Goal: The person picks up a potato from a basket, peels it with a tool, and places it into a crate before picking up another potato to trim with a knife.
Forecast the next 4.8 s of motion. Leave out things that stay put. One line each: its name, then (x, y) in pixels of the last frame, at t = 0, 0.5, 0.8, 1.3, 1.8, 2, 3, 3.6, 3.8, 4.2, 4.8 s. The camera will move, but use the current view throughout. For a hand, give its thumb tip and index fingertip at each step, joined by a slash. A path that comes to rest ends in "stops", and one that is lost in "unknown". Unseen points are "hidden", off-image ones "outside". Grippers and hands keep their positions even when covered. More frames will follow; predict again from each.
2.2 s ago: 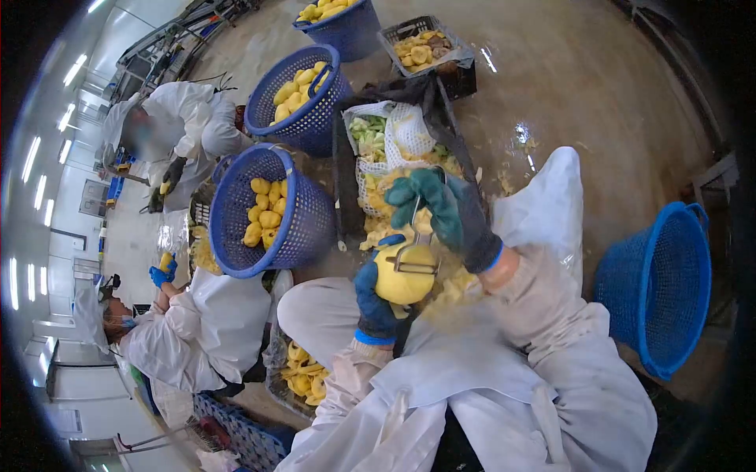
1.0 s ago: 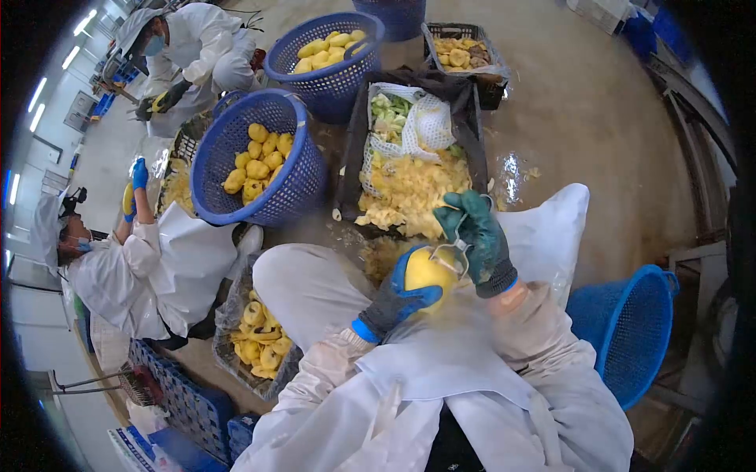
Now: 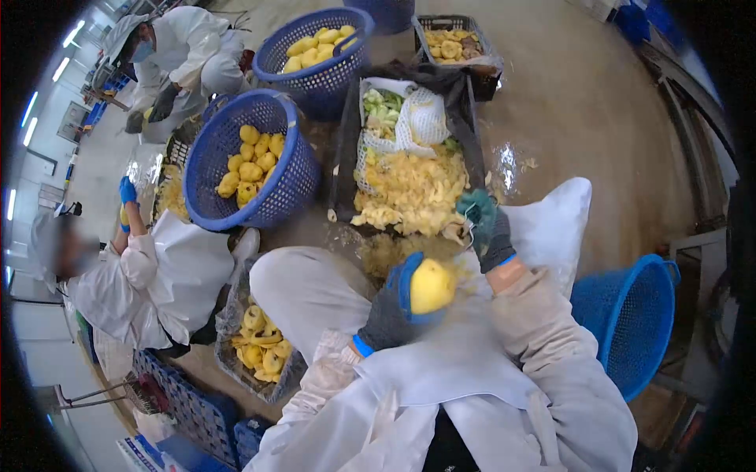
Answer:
metal peeler: (463, 234) (461, 233) (472, 226) (474, 225) (457, 229) (451, 233) (442, 256) (475, 217) (463, 227) (461, 231) (449, 253)
left hand: (441, 307)/(417, 255) (437, 299)/(411, 250) (440, 303)/(421, 256) (442, 303)/(426, 255) (425, 293)/(428, 261) (431, 293)/(426, 262) (439, 293)/(428, 255) (429, 289)/(427, 258) (436, 289)/(432, 256) (442, 296)/(426, 254) (446, 299)/(430, 256)
right hand: (470, 206)/(460, 203) (476, 190)/(465, 192) (470, 201)/(464, 193) (482, 195)/(468, 195) (473, 192)/(457, 194) (460, 203)/(450, 199) (459, 203)/(448, 201) (480, 191)/(470, 187) (474, 190)/(462, 194) (467, 189)/(454, 198) (463, 198)/(449, 207)

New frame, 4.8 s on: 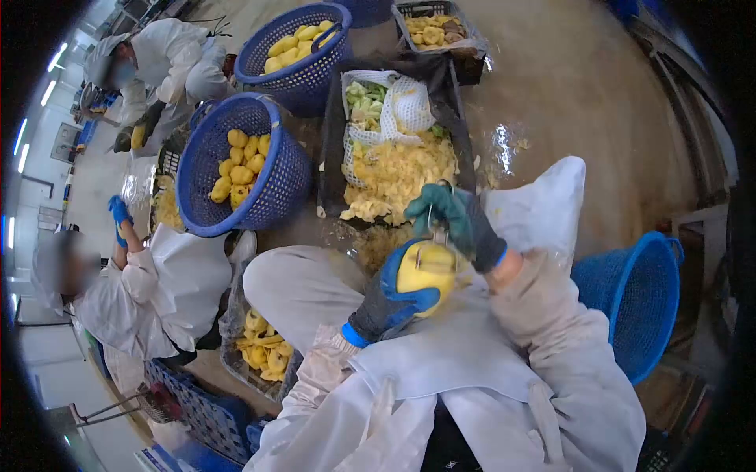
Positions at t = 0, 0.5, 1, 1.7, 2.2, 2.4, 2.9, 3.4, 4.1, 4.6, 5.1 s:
large round yellow potato: (426, 275) (425, 272) (420, 271) (408, 264) (409, 276) (410, 273) (394, 261) (373, 196) (285, 30) stops
metal peeler: (433, 242) (427, 235) (425, 233) (437, 246) (443, 217) (436, 226) (457, 205) (468, 167) (430, 166) (420, 165) (416, 152)
left hand: (434, 290)/(417, 247) (437, 297)/(411, 239) (434, 291)/(399, 236) (421, 284)/(390, 241) (419, 294)/(393, 241) (423, 300)/(397, 247) (352, 251)/(407, 239) (324, 159)/(343, 151) (230, 146)/(240, 142) (260, 172)/(249, 166) (271, 176)/(257, 172)
right hand: (444, 185)/(431, 195) (443, 183)/(434, 188) (450, 177)/(436, 184) (449, 202)/(430, 204) (445, 185)/(439, 180) (443, 195)/(436, 191) (469, 155)/(461, 161) (472, 117)/(466, 124) (432, 130)/(425, 141) (420, 125)/(417, 139) (422, 122)/(414, 132)

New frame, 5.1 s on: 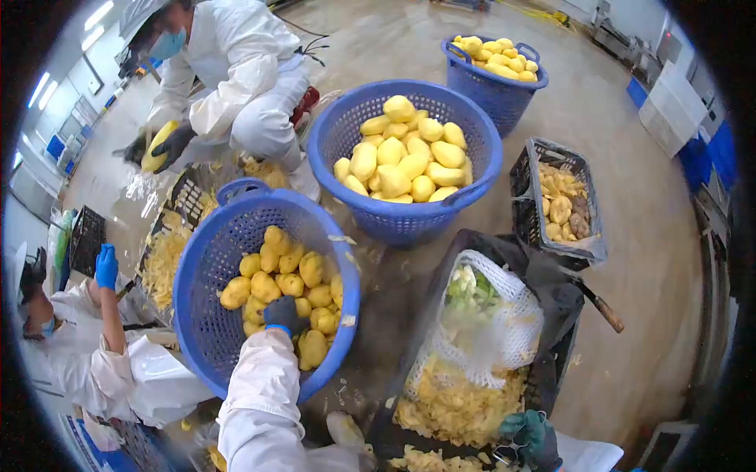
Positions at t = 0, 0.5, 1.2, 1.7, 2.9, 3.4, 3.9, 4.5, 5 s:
metal peeler: (508, 450) outside outside hidden outside outside outside outside outside
long yellow potato: hidden (309, 297) outside outside outside outside outside outside outside
left hand: (308, 324)/(290, 303) (313, 292)/(324, 290) outside outside outside outside outside outside outside
right hand: (533, 416)/(515, 414) (532, 434)/(510, 440) outside unknown

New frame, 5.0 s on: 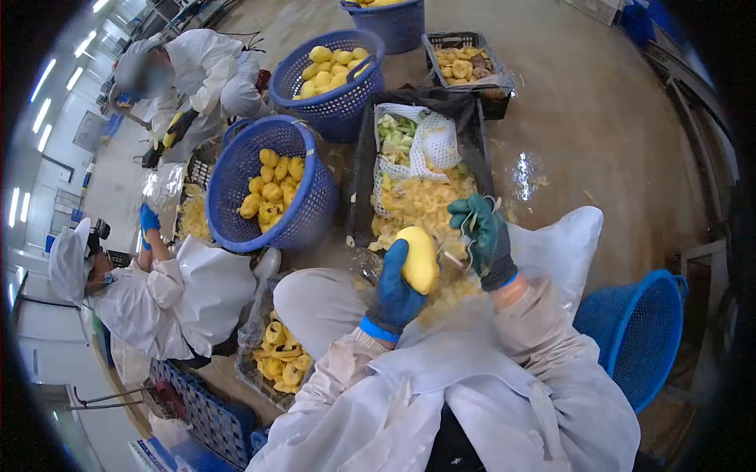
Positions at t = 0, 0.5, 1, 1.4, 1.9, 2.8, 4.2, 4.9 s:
metal peeler: (458, 249) (433, 261) (447, 251) (469, 221) (433, 254) (452, 222) stops
long yellow potato: (418, 260) (425, 265) (423, 257) (433, 263) stops
left hand: (424, 265)/(407, 237) (422, 261)/(425, 244) (423, 257)/(418, 237) (423, 248)/(439, 238) (420, 254)/(436, 240) (436, 261)/(429, 228) (446, 284)/(440, 247) (412, 247)/(440, 243)
right hand: (474, 203)/(460, 205) (464, 213)/(447, 214) (477, 213)/(460, 211) (482, 189)/(468, 185) (464, 208)/(448, 205) (474, 181)/(461, 179) (479, 188)/(464, 181) (477, 195)/(462, 194)

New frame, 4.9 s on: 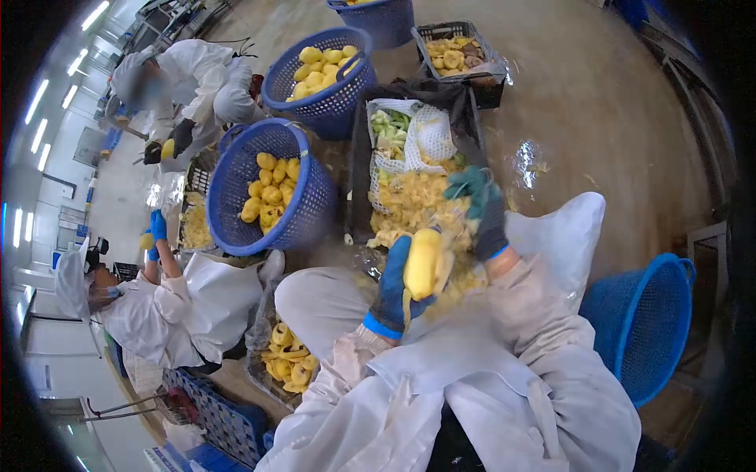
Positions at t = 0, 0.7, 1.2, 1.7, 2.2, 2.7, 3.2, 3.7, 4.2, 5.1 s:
metal peeler: (450, 216) (467, 214) (467, 210) (446, 219) (461, 218) (438, 247) (445, 233) (434, 248) (433, 253) (430, 254)
left hand: (404, 244)/(434, 239) (403, 245)/(435, 238) (408, 246)/(427, 229) (416, 256)/(408, 221) (411, 258)/(427, 241) (409, 236)/(416, 228) (402, 231)/(418, 228) (402, 233)/(418, 229) (446, 260)/(436, 233) (444, 263)/(423, 234)
right hand: (468, 187)/(453, 187) (487, 175)/(474, 172) (487, 171)/(472, 169) (479, 177)/(462, 183) (477, 183)/(463, 181) (465, 205)/(448, 207) (476, 198)/(462, 197) (466, 194)/(446, 201) (436, 201)/(425, 210) (469, 210)/(446, 203)

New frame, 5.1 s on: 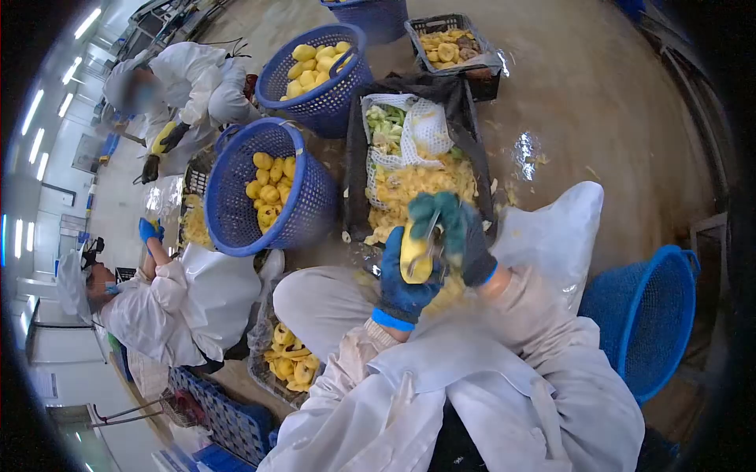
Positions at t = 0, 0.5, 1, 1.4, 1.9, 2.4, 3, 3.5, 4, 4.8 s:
metal peeler: (426, 250) (428, 250) (442, 219) (425, 257) (436, 228) (450, 215) (414, 250) (446, 201) (437, 201) (431, 206)
long yellow potato: (416, 253) (418, 259) (415, 264) (419, 270) (421, 271) (418, 274) (406, 252) (405, 239) (304, 69) (304, 69)
left hand: (441, 258)/(419, 230) (425, 268)/(423, 233) (426, 273)/(423, 238) (437, 281)/(425, 240) (418, 272)/(426, 235) (423, 278)/(421, 231) (394, 232)/(404, 229) (387, 210)/(378, 205) (311, 115)/(316, 108) (288, 228)/(284, 216)
right hand: (465, 204)/(442, 197) (444, 195)/(429, 197) (460, 173)/(446, 172) (431, 212)/(420, 209) (460, 177)/(445, 182) (480, 175)/(461, 174) (440, 204)/(417, 213) (471, 162)/(450, 164) (446, 159)/(435, 170) (428, 173)/(426, 183)

